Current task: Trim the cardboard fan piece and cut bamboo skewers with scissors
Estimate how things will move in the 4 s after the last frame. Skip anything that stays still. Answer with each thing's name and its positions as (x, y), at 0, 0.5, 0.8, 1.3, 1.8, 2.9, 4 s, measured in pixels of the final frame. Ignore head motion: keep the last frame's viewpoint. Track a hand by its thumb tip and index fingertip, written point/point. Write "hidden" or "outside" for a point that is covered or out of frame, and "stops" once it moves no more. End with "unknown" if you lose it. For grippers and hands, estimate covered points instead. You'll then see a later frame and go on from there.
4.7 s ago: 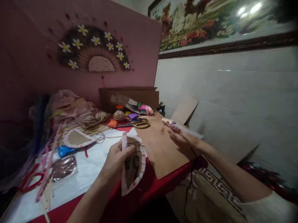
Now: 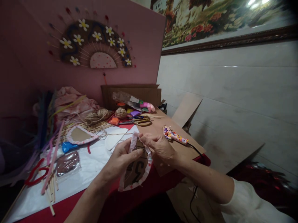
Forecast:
left hand: (143, 150)/(145, 135) (142, 147)/(144, 137) (142, 148)/(144, 138) (140, 142)/(140, 137) (141, 142)/(143, 140) (146, 146)/(147, 145) (140, 141)/(141, 140)
right hand: (142, 137)/(148, 151) (144, 134)/(138, 144) (141, 135)/(138, 144) (141, 135)/(140, 143) (139, 135)/(139, 135) (142, 136)/(142, 138) (145, 138)/(144, 132)

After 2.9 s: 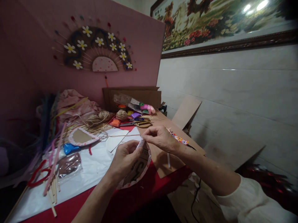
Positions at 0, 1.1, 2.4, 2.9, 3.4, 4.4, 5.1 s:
left hand: (147, 147)/(147, 146) (141, 142)/(142, 142) (142, 144)/(144, 141) (144, 148)/(145, 148) (143, 146)/(142, 147) stops
right hand: (143, 137)/(143, 140) (146, 140)/(145, 133) (146, 147)/(140, 142) (141, 140)/(143, 144) (143, 138)/(145, 146) (150, 132)/(146, 143) (146, 139)/(153, 149)

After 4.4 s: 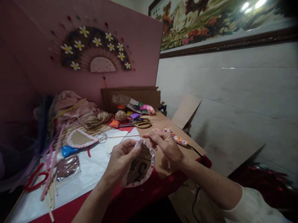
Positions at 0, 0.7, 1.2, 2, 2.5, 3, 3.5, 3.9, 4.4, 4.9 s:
cardboard semicircle with pink fabric edging and black print: (139, 164) (139, 165) (137, 166) (137, 164) (135, 167) (138, 156) (135, 168) (136, 168) (136, 168) (136, 165)
left hand: (142, 147)/(142, 147) (142, 147)/(142, 147) (142, 147)/(143, 148) (144, 147)/(145, 147) (144, 147)/(144, 147) (145, 149)/(145, 149) (144, 146)/(145, 147) (145, 147)/(145, 148) (143, 146)/(143, 148) (138, 143)/(139, 145)
right hand: (149, 133)/(145, 144) (145, 141)/(152, 151) (143, 143)/(146, 150) (148, 142)/(140, 137) (152, 148)/(141, 142) (149, 149)/(138, 146) (151, 157)/(138, 152) (148, 151)/(138, 143) (153, 145)/(144, 143) (159, 147)/(148, 144)

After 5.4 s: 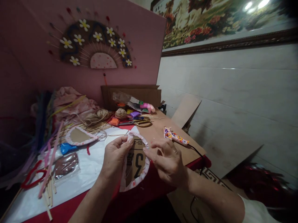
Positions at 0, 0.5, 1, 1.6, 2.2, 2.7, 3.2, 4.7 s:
cardboard semicircle with pink fabric edging and black print: (135, 162) (136, 160) (136, 160) (136, 159) (136, 158) (136, 158) (134, 156) (134, 139)
left hand: (135, 139)/(134, 141) (134, 138)/(133, 139) (136, 139)/(135, 139) (135, 138)/(133, 138) (133, 137)/(132, 137) (133, 137)/(132, 138) (129, 136)/(127, 136) (139, 142)/(138, 138)
right hand: (157, 156)/(145, 149) (159, 146)/(150, 139) (148, 143)/(152, 155) (145, 142)/(147, 152) (146, 142)/(144, 146) (144, 144)/(147, 149) (143, 142)/(145, 151) (145, 145)/(148, 150)

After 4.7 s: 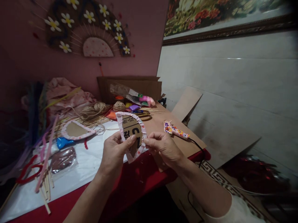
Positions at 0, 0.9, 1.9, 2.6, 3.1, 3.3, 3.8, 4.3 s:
cardboard semicircle with pink fabric edging and black print: (132, 134) (130, 134) (130, 134) (128, 133) (126, 134) (126, 134) (129, 134) (137, 144)
left hand: (137, 136)/(136, 132) (136, 134)/(134, 130) (136, 134)/(133, 131) (134, 134)/(131, 131) (133, 134)/(130, 131) (133, 134)/(129, 131) (134, 134)/(131, 130) (134, 133)/(134, 130)
right hand: (143, 140)/(147, 144) (144, 144)/(143, 147) (143, 142)/(145, 147) (139, 149)/(141, 145) (135, 147)/(141, 146) (135, 145)/(141, 146) (142, 134)/(141, 138) (148, 135)/(146, 141)

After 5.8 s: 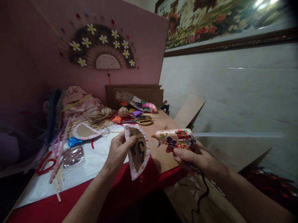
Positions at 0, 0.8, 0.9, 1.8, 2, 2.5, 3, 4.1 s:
cardboard semicircle with pink fabric edging and black print: (137, 151) (139, 167) (139, 167) stops
floral-patterned hot glue gun: (176, 139) (158, 140) stops
left hand: (136, 136)/(137, 134) (146, 151)/(149, 151) stops
right hand: (174, 149)/(170, 155) (155, 149)/(147, 145) (155, 148)/(147, 145) (154, 147)/(146, 144) (155, 147)/(146, 140) (155, 147)/(146, 138) (156, 147)/(146, 139) (157, 148)/(147, 143)

